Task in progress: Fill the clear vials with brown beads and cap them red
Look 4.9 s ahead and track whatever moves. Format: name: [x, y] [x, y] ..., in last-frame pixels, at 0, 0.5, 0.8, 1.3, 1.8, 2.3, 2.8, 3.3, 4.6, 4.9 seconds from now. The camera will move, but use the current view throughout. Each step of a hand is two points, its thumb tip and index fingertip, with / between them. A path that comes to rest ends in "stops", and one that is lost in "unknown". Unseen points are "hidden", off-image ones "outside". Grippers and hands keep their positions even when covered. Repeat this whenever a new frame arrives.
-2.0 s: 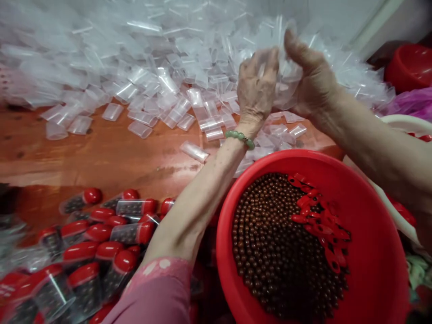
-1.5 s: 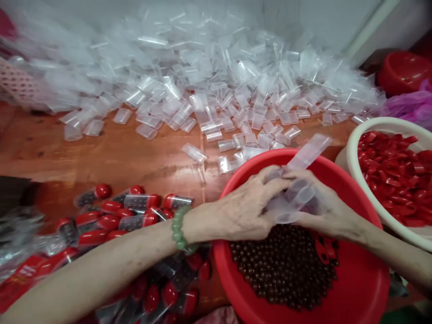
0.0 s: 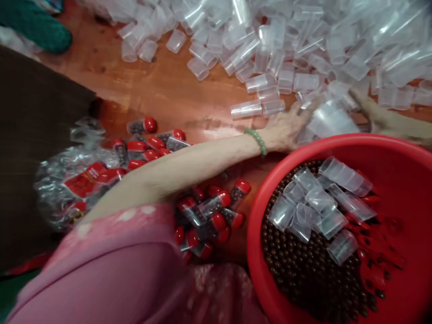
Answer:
bunch of clear empty vials: [331, 119] [385, 80] [377, 124] [363, 213] [369, 197] [362, 196] [352, 198] [386, 199] [374, 196] [374, 196]
clear plastic vial: hidden hidden hidden hidden hidden hidden hidden hidden [337, 237] [368, 291]

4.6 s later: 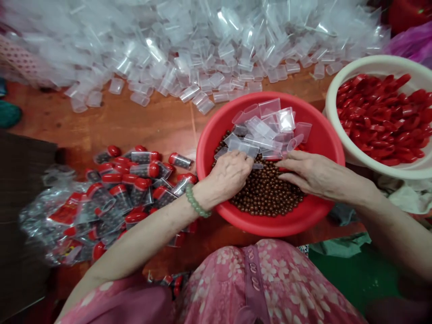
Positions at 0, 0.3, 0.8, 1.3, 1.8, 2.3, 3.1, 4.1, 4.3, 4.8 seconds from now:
clear plastic vial: [260, 166] [263, 176] [263, 183] [248, 185] [250, 178] [249, 173] [242, 170] [237, 165] stops
left hand: [243, 167]/[247, 167] [250, 178]/[259, 169] [227, 165]/[238, 156] [223, 158]/[233, 148] [229, 162]/[236, 149] [251, 181]/[260, 159] [247, 175]/[250, 162] [247, 173]/[247, 164] [242, 168]/[238, 159] [241, 170]/[242, 162]
right hand: [281, 174]/[276, 173] [254, 188]/[254, 183] [270, 180]/[266, 184] [246, 199]/[234, 184] [249, 195]/[237, 175] [250, 189]/[242, 182] [255, 179]/[250, 154] [260, 177]/[263, 172] [275, 173]/[270, 169] [294, 170]/[290, 172]

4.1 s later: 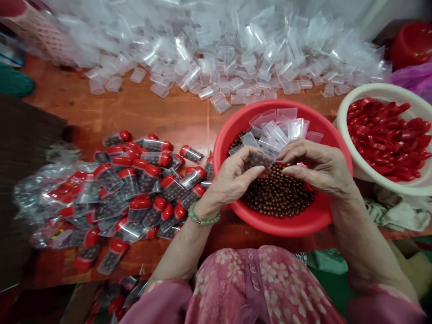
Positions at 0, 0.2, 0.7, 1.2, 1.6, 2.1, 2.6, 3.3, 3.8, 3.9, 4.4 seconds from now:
clear plastic vial: [258, 161] [256, 160] [256, 160] [260, 166] [257, 160] [259, 161] [270, 158] [261, 160] [263, 161] [263, 162] [266, 163]
red vial cap: hidden hidden [296, 169] [294, 155] [281, 162] [278, 165] [284, 146] [267, 149] stops
left hand: [268, 169]/[267, 161] [263, 164]/[260, 156] [262, 166]/[261, 159] [269, 173]/[269, 173] [265, 165]/[266, 163] [273, 166]/[270, 166] [276, 165]/[276, 167] [271, 164]/[270, 168] [277, 163]/[272, 168] [276, 164]/[272, 168] [280, 161]/[274, 170]
right hand: [282, 173]/[284, 169] [293, 173]/[287, 169] [303, 177]/[298, 178] [298, 156]/[303, 146] [282, 167]/[281, 157] [280, 165]/[269, 159] [286, 151]/[282, 135] [259, 176]/[260, 132] [258, 173]/[260, 135] [257, 173]/[258, 135] [259, 179]/[259, 135]

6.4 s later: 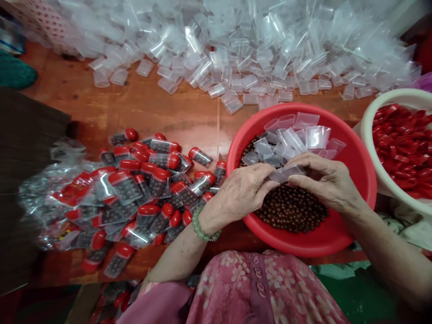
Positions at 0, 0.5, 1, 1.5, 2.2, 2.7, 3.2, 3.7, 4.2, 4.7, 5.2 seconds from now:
clear plastic vial: [286, 175] [312, 176] [285, 197] [293, 194] [277, 195] [285, 184] [291, 192] [292, 189] [289, 185] [288, 186] [282, 183]
red vial cap: hidden hidden hidden hidden hidden hidden hidden [327, 196] [318, 192] [325, 190] [302, 177]
left hand: [278, 182]/[275, 182] [271, 169]/[269, 168] [266, 168]/[266, 160] [274, 164]/[276, 152] [266, 162]/[270, 145] [266, 164]/[273, 151] [300, 206]/[304, 176] [306, 200]/[304, 188] [302, 194]/[298, 181] [303, 197]/[304, 181] [303, 198]/[301, 164]
right hand: [286, 178]/[285, 173] [296, 178]/[322, 177] [288, 202]/[275, 183] [295, 194]/[289, 191] [273, 204]/[258, 189] [286, 200]/[269, 177] [299, 204]/[279, 188] [340, 190]/[328, 188] [331, 192]/[320, 193] [327, 196]/[318, 194] [311, 186]/[296, 174]

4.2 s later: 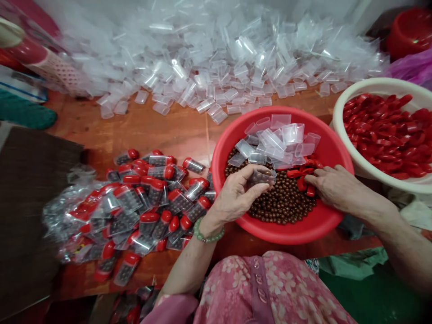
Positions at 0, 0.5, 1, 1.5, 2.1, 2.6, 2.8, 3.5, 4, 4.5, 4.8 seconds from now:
clear plastic vial: [263, 178] [259, 179] [254, 177] [243, 174] [246, 169] [252, 173] [251, 174] [247, 172] [247, 175] [245, 171] [247, 169]
red vial cap: [305, 184] [301, 180] [269, 169] [268, 169] [261, 166] [250, 159] [251, 161] [258, 143] [248, 157] [246, 153] [251, 149]
left hand: [273, 184]/[272, 174] [270, 186]/[273, 173] [270, 187]/[270, 159] [262, 174]/[262, 166] [262, 177]/[256, 159] [266, 183]/[267, 167] [267, 182]/[266, 172] [252, 183]/[263, 158] [250, 166]/[260, 167] [234, 145]/[255, 157] [261, 178]/[262, 159]
right hand: [317, 183]/[308, 186] [303, 185]/[298, 185] [274, 175]/[267, 168] [272, 174]/[276, 159] [264, 169]/[252, 158] [251, 162]/[246, 155] [253, 165]/[246, 158] [260, 144]/[253, 132] [246, 158]/[244, 153] [246, 158]/[245, 152] [251, 153]/[248, 146]

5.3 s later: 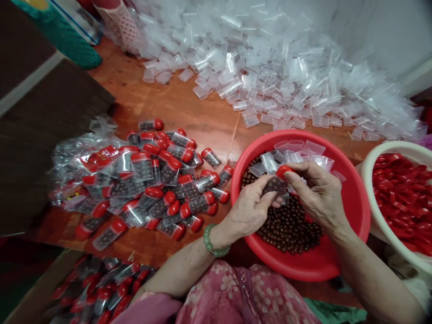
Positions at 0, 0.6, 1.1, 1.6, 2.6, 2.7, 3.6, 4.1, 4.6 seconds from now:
clear plastic vial: [275, 188] [276, 186] [275, 185] [277, 183] [145, 183] [150, 186] [165, 196] stops
red vial cap: [284, 172] [285, 171] [286, 173] [283, 171] [151, 169] [155, 174] [176, 188] stops
clear plastic vial: hidden hidden hidden hidden [277, 200] [277, 199] [270, 205] [271, 212] [270, 196]
left hand: [282, 194]/[286, 183] [290, 192]/[293, 183] [288, 192]/[292, 187] [288, 189]/[293, 185] [160, 176]/[142, 155] [170, 178]/[154, 155] [259, 194]/[266, 190] [269, 216]/[275, 205] [278, 205]/[279, 201]
right hand: [285, 174]/[281, 170] [284, 170]/[285, 172] [279, 183]/[280, 171] [272, 190]/[279, 161] [285, 204]/[280, 200] [284, 205]/[279, 201] [259, 208]/[270, 211] [263, 203]/[264, 210] [274, 201]/[270, 206]

